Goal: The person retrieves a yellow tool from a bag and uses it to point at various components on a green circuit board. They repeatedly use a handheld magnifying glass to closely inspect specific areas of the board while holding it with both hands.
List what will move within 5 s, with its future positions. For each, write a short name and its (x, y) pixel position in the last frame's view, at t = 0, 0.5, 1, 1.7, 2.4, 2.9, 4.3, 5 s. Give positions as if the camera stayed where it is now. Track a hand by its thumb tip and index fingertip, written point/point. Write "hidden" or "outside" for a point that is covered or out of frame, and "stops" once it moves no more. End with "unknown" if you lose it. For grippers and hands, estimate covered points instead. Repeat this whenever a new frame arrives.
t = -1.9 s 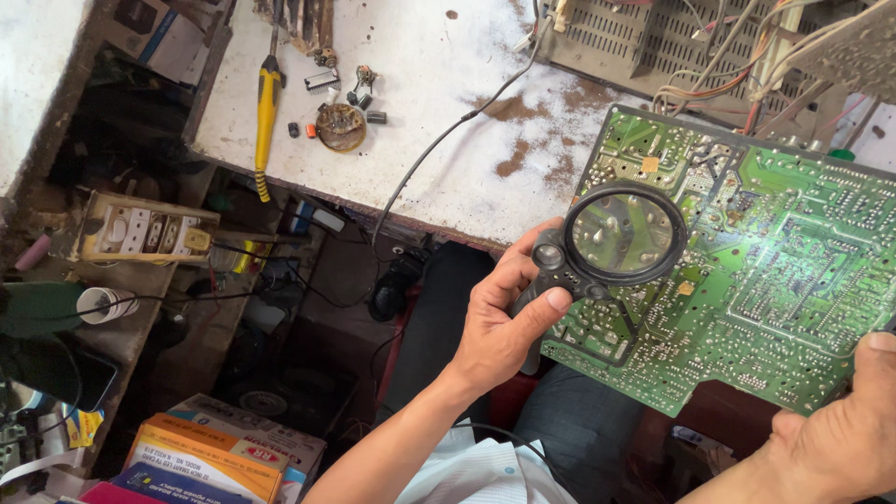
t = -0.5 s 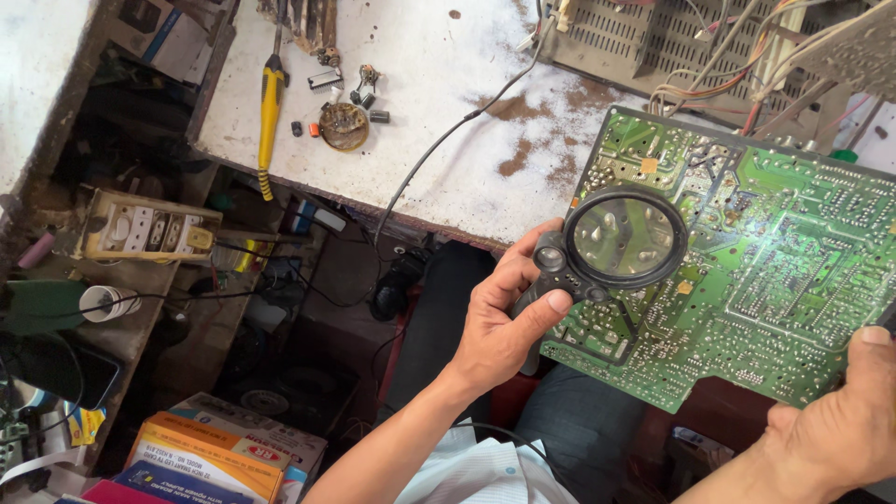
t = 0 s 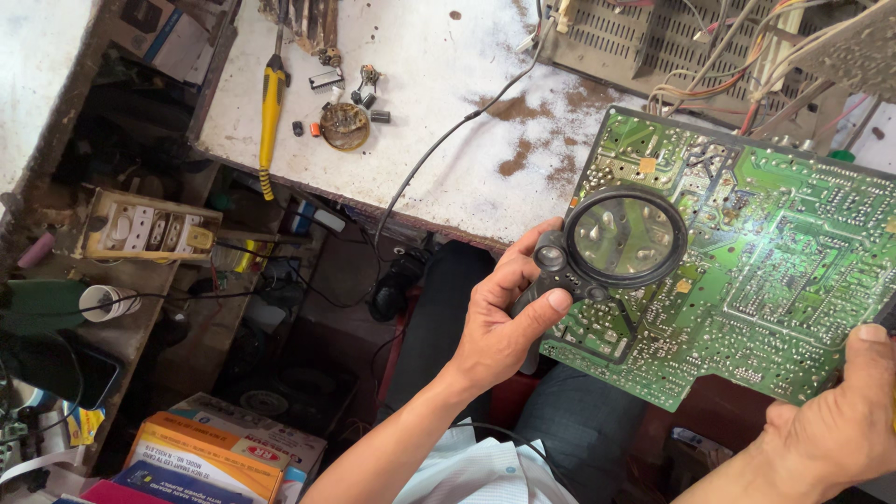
black handheld magnifying glass: (585, 273) (584, 272) (579, 268) (575, 269) (574, 270) (574, 271) (473, 177) (493, 112)
green circuit board: (727, 265) (729, 264) (728, 262) (727, 261) (730, 262) (729, 261) (722, 238) (726, 231)
thin yellow hand tool: hidden (893, 409) (891, 407) (888, 404) (892, 402) (891, 401) (828, 341) (855, 368)
left hand: (563, 300)/(562, 290) (562, 301)/(566, 287) (560, 297)/(563, 289) (558, 298)/(564, 284) (559, 298)/(564, 285) (558, 299)/(567, 282) (474, 223)/(483, 230) (489, 130)/(479, 130)
right hand: (868, 334)/(847, 340) (867, 332)/(856, 328) (859, 333)/(862, 333) (854, 331)/(857, 329) (863, 331)/(856, 334) (859, 331)/(860, 330) (831, 293)/(813, 298) (849, 335)/(868, 340)

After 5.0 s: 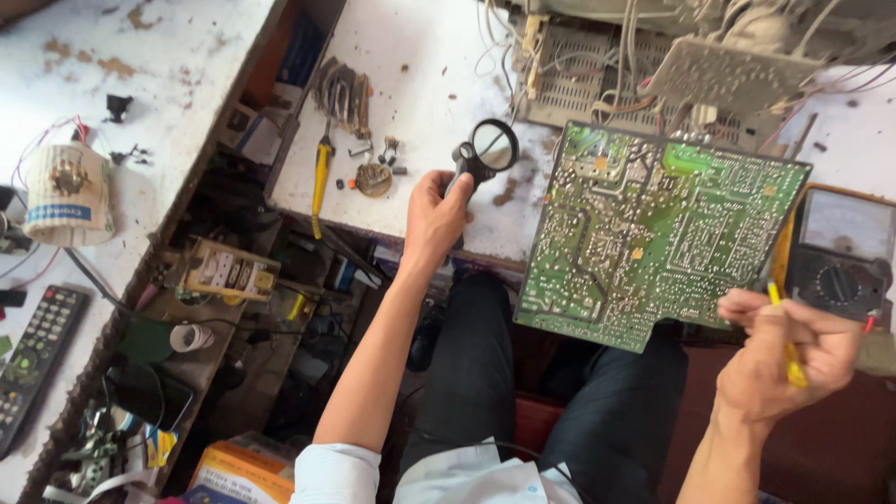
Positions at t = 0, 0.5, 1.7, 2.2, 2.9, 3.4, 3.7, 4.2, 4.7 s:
thin yellow hand tool: (785, 336) (704, 283) (619, 150) (617, 156) (618, 160) (614, 161) (610, 162) (607, 165) (605, 168)
left hand: (468, 175)/(464, 178) (483, 176)/(468, 165) (553, 140)/(559, 156) (557, 145)/(553, 153) (556, 146)/(558, 147) stops
right hand: (776, 309)/(789, 310) (678, 256)/(688, 250) (590, 132)/(602, 127) (590, 135)/(601, 130) (592, 138)/(604, 141) (589, 138)/(601, 141) (585, 137)/(599, 141) stops

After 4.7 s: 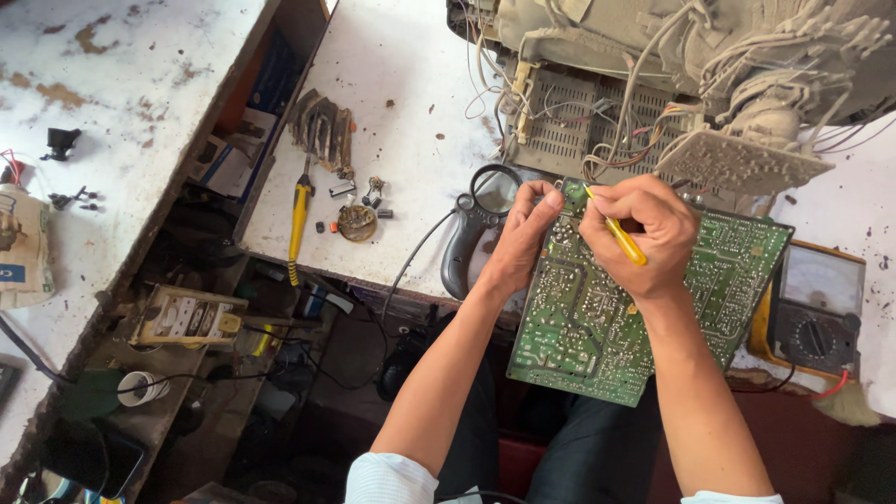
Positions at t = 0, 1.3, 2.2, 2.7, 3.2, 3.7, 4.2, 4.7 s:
thin yellow hand tool: (616, 228) (625, 230) (623, 224) (627, 227) (606, 230) (605, 227) (590, 234) (602, 233)
right hand: (591, 200)/(606, 207) (594, 200)/(609, 208) (599, 194)/(613, 201) (599, 192)/(616, 204) (588, 201)/(602, 211) stops

